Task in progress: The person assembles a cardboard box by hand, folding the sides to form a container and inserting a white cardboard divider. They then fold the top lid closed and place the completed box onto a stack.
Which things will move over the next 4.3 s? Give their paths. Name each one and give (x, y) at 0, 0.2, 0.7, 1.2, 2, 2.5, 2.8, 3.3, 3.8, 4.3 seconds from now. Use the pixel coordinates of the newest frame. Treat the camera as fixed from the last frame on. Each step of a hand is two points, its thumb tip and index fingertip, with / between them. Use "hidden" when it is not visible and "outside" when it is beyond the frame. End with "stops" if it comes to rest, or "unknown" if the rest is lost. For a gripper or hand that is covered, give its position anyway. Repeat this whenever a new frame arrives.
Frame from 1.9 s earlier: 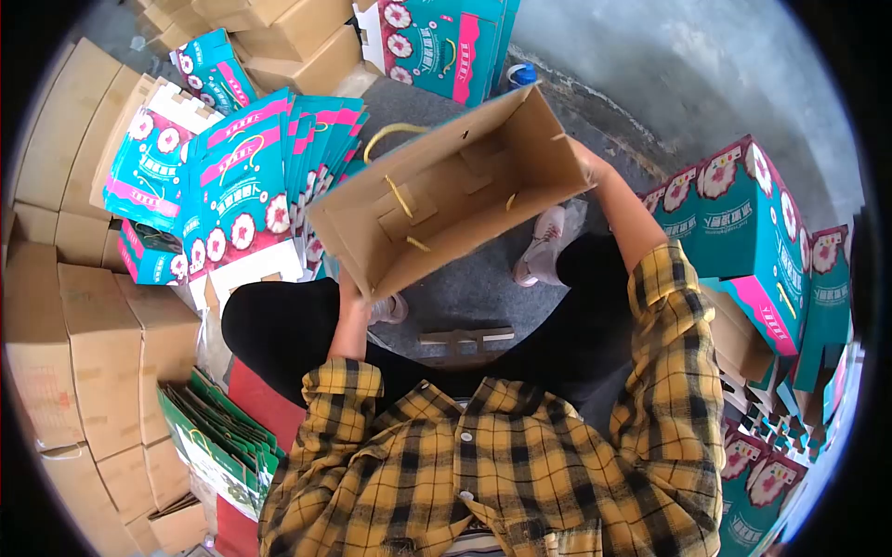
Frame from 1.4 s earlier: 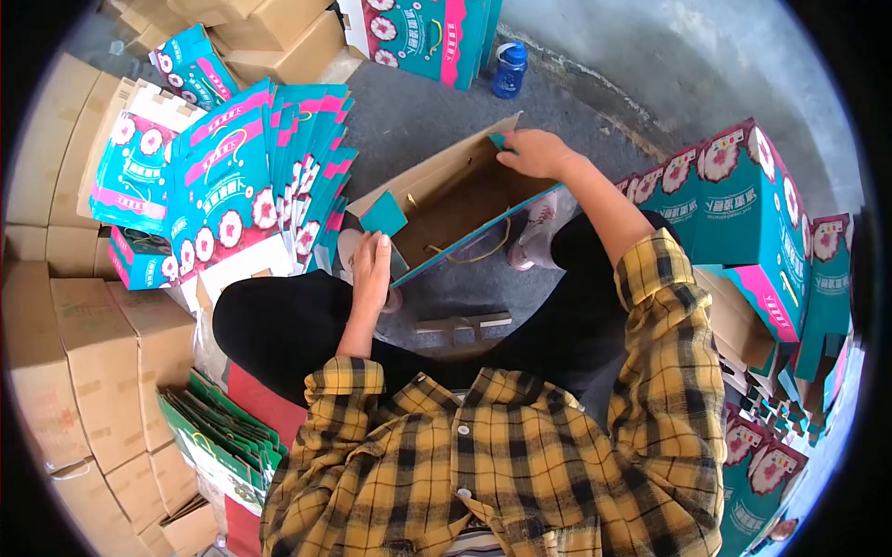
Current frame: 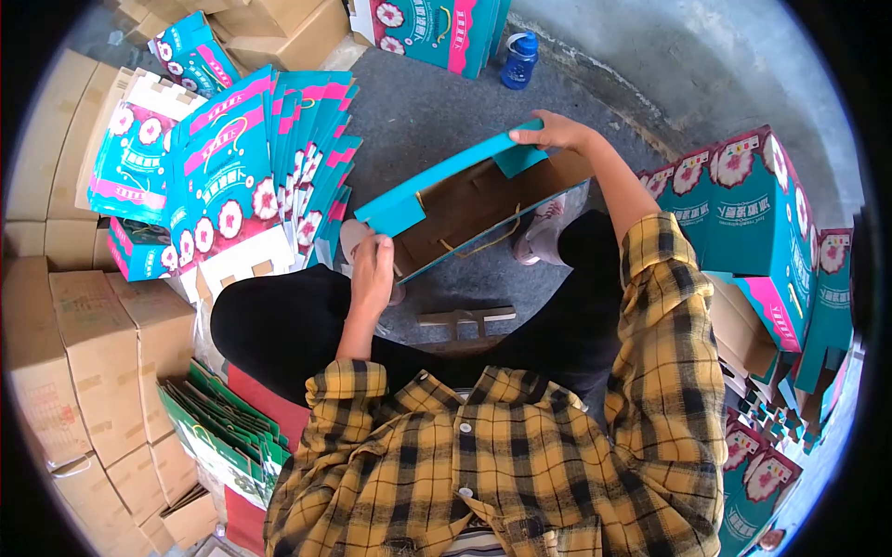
teal and pink cardboard gift box: (467, 202) (466, 200) (464, 209) (469, 209) (473, 200) (735, 183) (821, 289) (821, 284) (793, 325) (793, 325)
stack of assembled teal boxes: (755, 487) (755, 487) (755, 487) (755, 487) (755, 487) (755, 487) (755, 487) (755, 487) (755, 487) (733, 465)
left hand: (386, 241)/(382, 234) (377, 240)/(370, 226) (418, 245)/(371, 212) (421, 248)/(373, 218) (413, 237)/(394, 222) (539, 182)/(510, 135) (793, 263)/(807, 181) (785, 266)/(795, 202) (657, 215)/(651, 185) (613, 213)/(618, 180)
right hand: (512, 136)/(527, 124) (523, 177)/(528, 126) (526, 178)/(512, 134) (533, 170)/(545, 177) (538, 179)/(555, 164) (779, 264)/(803, 252) (810, 331)/(814, 344) (802, 359)/(809, 365) (648, 420)/(634, 415) (653, 433)/(641, 415)

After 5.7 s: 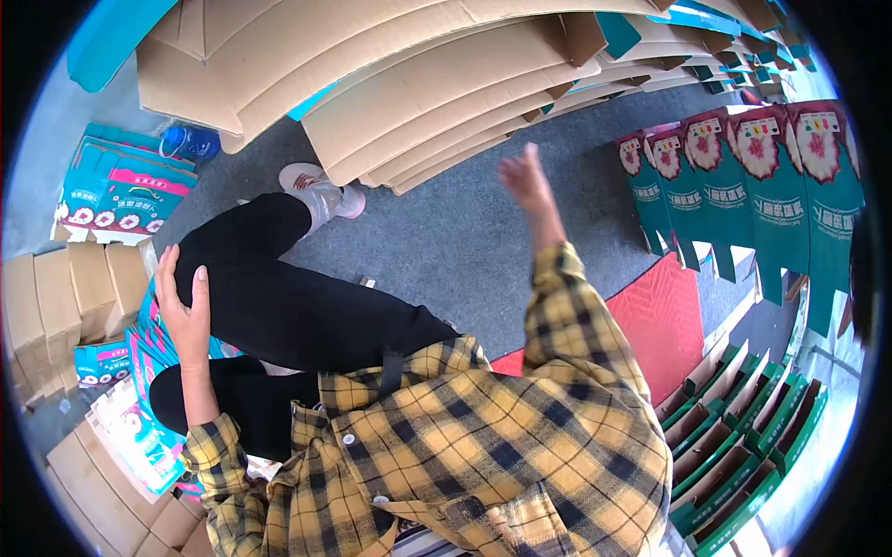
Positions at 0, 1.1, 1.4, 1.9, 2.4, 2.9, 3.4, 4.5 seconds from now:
teal and pink cardboard gift box: (307, 42) (484, 73) (583, 146) (667, 210) (750, 200) (757, 235) (769, 256) (814, 264)
stack of assembled teal boxes: (418, 97) (509, 179) (459, 193) (534, 203) (644, 217) (659, 247) (676, 252) (718, 244)
right hand: (532, 147)/(512, 159) (500, 186)/(491, 180) (543, 229)/(534, 220) (594, 282)/(588, 273) (619, 311)/(614, 305) (527, 302)/(519, 305) (556, 250)/(556, 238) (611, 237)/(599, 226)

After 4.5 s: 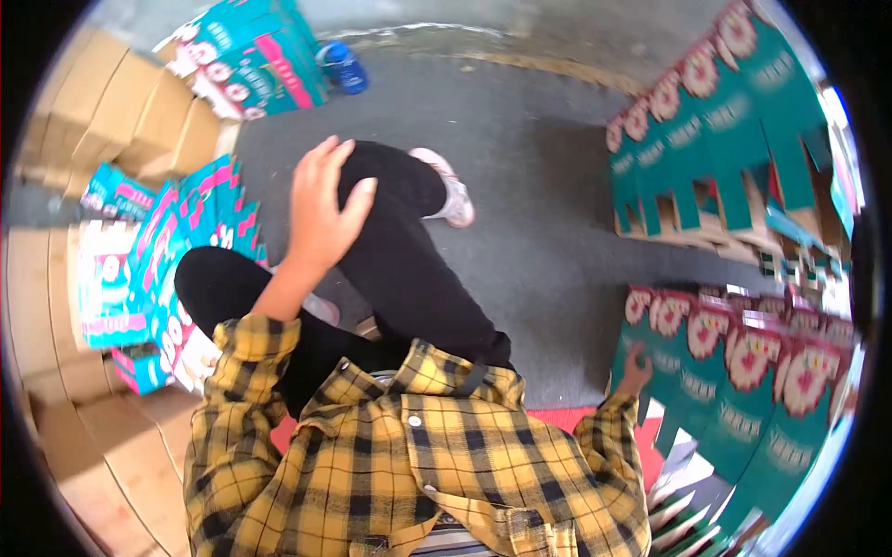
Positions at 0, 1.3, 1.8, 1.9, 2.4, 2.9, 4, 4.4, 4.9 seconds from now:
teal and pink cardboard gift box: (794, 425) hidden hidden hidden hidden hidden (835, 390) stops
stack of assembled teal boxes: (725, 390) (798, 377) stops
teal and pink cardboard gift box: (164, 278) (164, 278) (164, 278) (164, 278) (164, 278) (148, 336) (277, 109) (284, 126) (280, 120)

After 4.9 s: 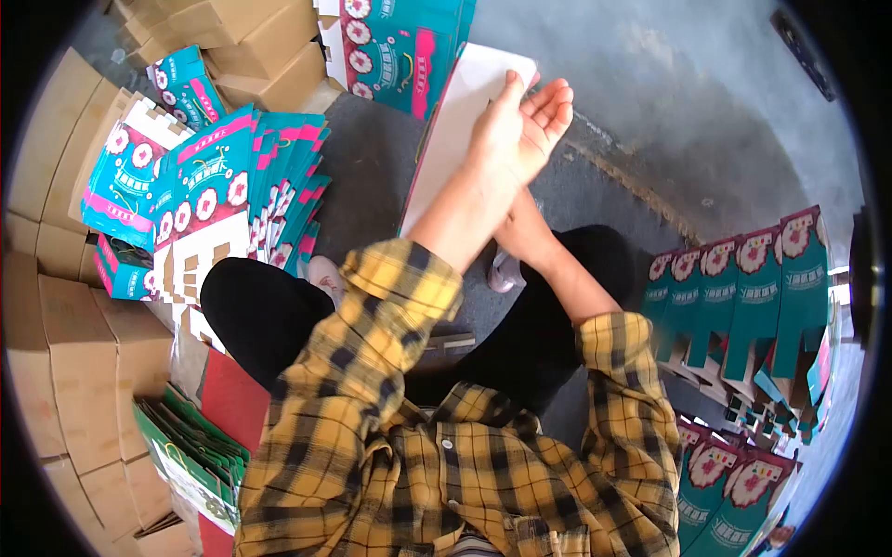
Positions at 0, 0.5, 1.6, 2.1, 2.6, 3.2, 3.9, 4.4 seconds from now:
teal and pink cardboard gift box: (453, 146) (415, 189) (446, 154) (432, 183) (467, 238) (450, 219) (469, 197) (476, 205)
left hand: (510, 71)/(540, 78) (444, 100)/(471, 105) (465, 273)/(426, 208) (465, 272)/(411, 201) (459, 263)/(428, 213) (424, 244)/(407, 210) (407, 281)/(436, 238) (449, 289)/(458, 247)
right hand: (475, 199)/(472, 190) (444, 187)/(448, 189) (453, 186)/(444, 186) (438, 221)/(418, 203) (425, 215)/(436, 212) (458, 214)/(461, 210) (500, 152)/(504, 158) (512, 161)/(517, 165)

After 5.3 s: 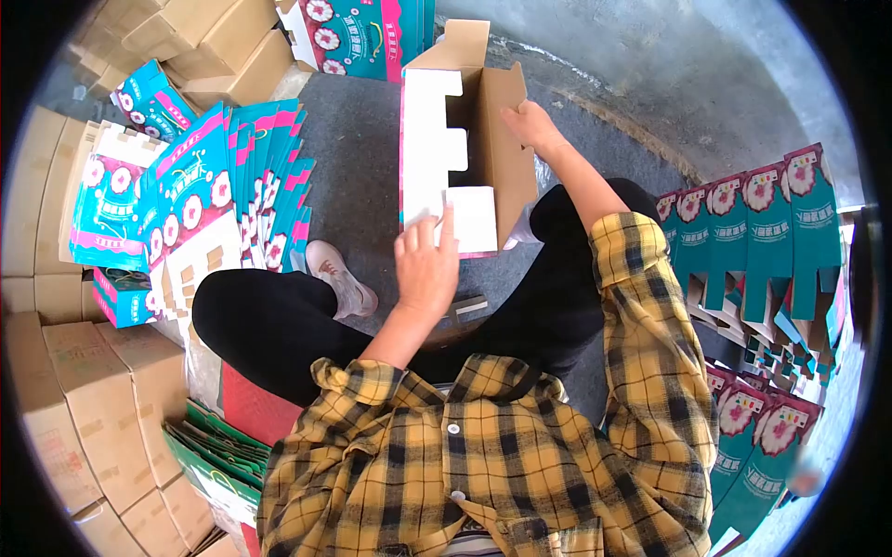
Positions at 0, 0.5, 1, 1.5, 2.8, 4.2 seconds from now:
teal and pink cardboard gift box: (463, 153) (424, 148) (379, 155) (375, 151) (384, 160) (418, 184)
left hand: (460, 250)/(443, 216) (442, 239)/(442, 207) (344, 204)/(324, 184) (375, 215)/(352, 181) (274, 202)/(305, 200) (334, 209)/(328, 198)
right hand: (504, 109)/(506, 116) (505, 87)/(501, 96) (458, 72)/(458, 101) (440, 156)/(408, 127) (470, 59)/(465, 87) (485, 126)/(490, 132)

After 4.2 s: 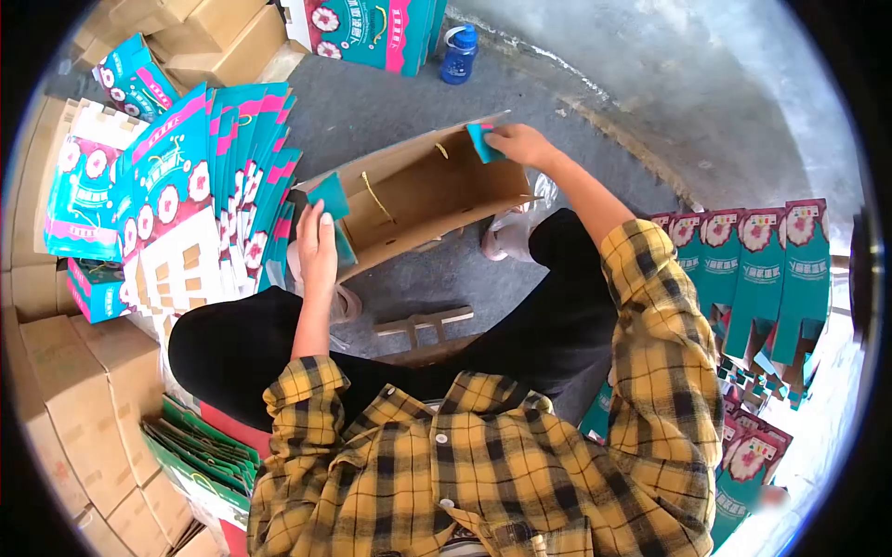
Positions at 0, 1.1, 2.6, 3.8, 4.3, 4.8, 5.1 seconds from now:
teal and pink cardboard gift box: (415, 195) (417, 186) (409, 191) (645, 180) (629, 235) (629, 236) (635, 228)
left hand: (326, 218)/(320, 203) (325, 214)/(321, 217) (357, 230)/(324, 203) (596, 182)/(587, 165) (608, 204)/(592, 216) (503, 202)/(497, 201) (457, 233)/(458, 230)
right hand: (488, 138)/(490, 143) (474, 125)/(488, 113) (479, 218)/(483, 182) (675, 234)/(692, 227) (647, 303)/(650, 310) (574, 253)/(602, 232) (586, 246)/(611, 224)

